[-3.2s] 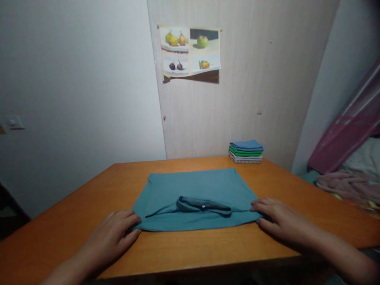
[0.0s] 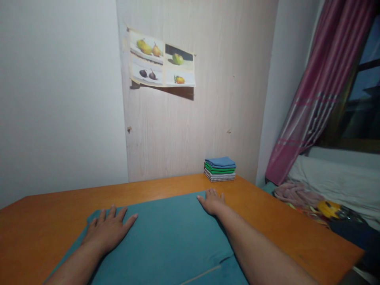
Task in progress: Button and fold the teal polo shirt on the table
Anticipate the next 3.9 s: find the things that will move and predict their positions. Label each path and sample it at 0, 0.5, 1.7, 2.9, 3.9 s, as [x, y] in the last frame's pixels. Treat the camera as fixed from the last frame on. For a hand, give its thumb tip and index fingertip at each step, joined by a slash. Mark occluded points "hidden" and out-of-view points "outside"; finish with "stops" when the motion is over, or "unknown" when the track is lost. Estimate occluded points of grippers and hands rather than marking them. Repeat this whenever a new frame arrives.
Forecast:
teal polo shirt: [169, 241] [167, 247] [165, 254] [171, 249] [165, 253]
left hand: [136, 218]/[124, 209] [126, 213]/[104, 212] unknown
right hand: [199, 195]/[208, 189] [199, 196]/[209, 190] [171, 220]/[177, 204] [204, 214]/[209, 200] [251, 281]/[248, 282]

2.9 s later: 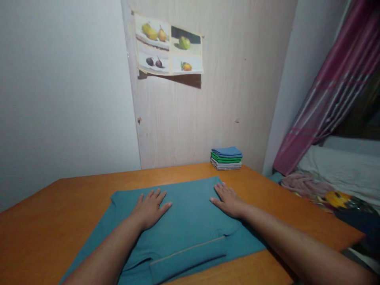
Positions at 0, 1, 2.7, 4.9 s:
teal polo shirt: [181, 223] [178, 224] [179, 220] [171, 212]
left hand: [171, 203]/[166, 192] outside [124, 230]/[122, 235] [117, 199]/[112, 205]
right hand: [210, 197]/[215, 185] [250, 249]/[247, 250] [230, 203]/[227, 203] [223, 183]/[222, 178]

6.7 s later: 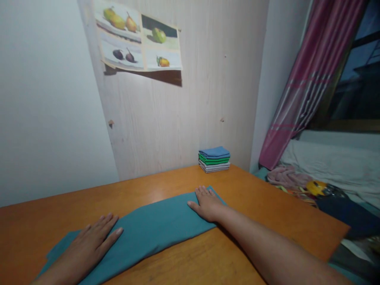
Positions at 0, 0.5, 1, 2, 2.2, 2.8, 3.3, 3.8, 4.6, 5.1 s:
teal polo shirt: [156, 228] [167, 225] [157, 228] [171, 225] [159, 232] [158, 233] [160, 234] [158, 233] [160, 231] [162, 231]
left hand: [115, 237]/[121, 221] [124, 233]/[122, 219] [76, 217]/[80, 218] [46, 252]/[51, 255] [53, 255]/[56, 256] [55, 253]/[62, 246] [64, 252]/[68, 248] [70, 255]/[69, 257] [57, 253]/[56, 260] [76, 255]/[58, 266]
right hand: [188, 202]/[197, 190] [195, 200]/[203, 190] [197, 200]/[204, 190] [148, 233]/[158, 208] [135, 224]/[141, 210] [66, 255]/[79, 251] [79, 241]/[80, 246] [77, 242]/[77, 248] [68, 267]/[72, 246] unknown

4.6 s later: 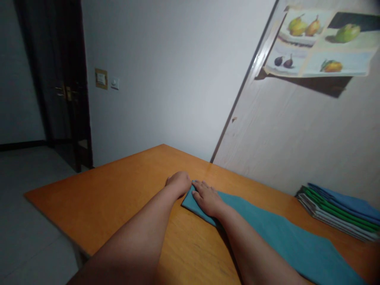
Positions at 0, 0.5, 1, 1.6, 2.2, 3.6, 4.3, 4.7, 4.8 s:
teal polo shirt: [256, 226] [262, 228] [263, 228] [271, 232] [272, 233] [282, 238] [288, 239] [273, 234] [274, 233]
left hand: [189, 182]/[188, 185] [198, 191]/[190, 189] [199, 189]/[197, 185] [221, 187]/[220, 184] [233, 200]/[234, 201] [225, 187]/[227, 186] [245, 216]/[238, 201] [246, 217]/[240, 201] [246, 214]/[244, 201]

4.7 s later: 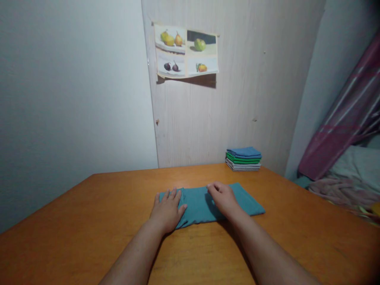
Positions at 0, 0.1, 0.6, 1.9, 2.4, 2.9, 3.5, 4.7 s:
teal polo shirt: [208, 205] [207, 204] [206, 203] [196, 204] stops
left hand: [186, 205]/[182, 193] [184, 203]/[184, 192] [193, 211]/[185, 194] stops

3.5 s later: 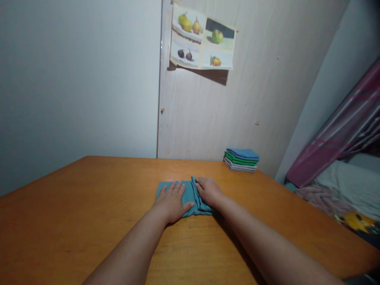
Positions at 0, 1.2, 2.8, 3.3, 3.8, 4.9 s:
teal polo shirt: [191, 198] [193, 198] [183, 198] [176, 202] [173, 203] [189, 200]
left hand: [194, 203]/[186, 187] [174, 188]/[180, 183] unknown
right hand: [197, 184]/[194, 181] [219, 185]/[220, 191] [182, 180]/[183, 174] [170, 185]/[175, 178] [164, 188]/[164, 192] [211, 193]/[201, 189]

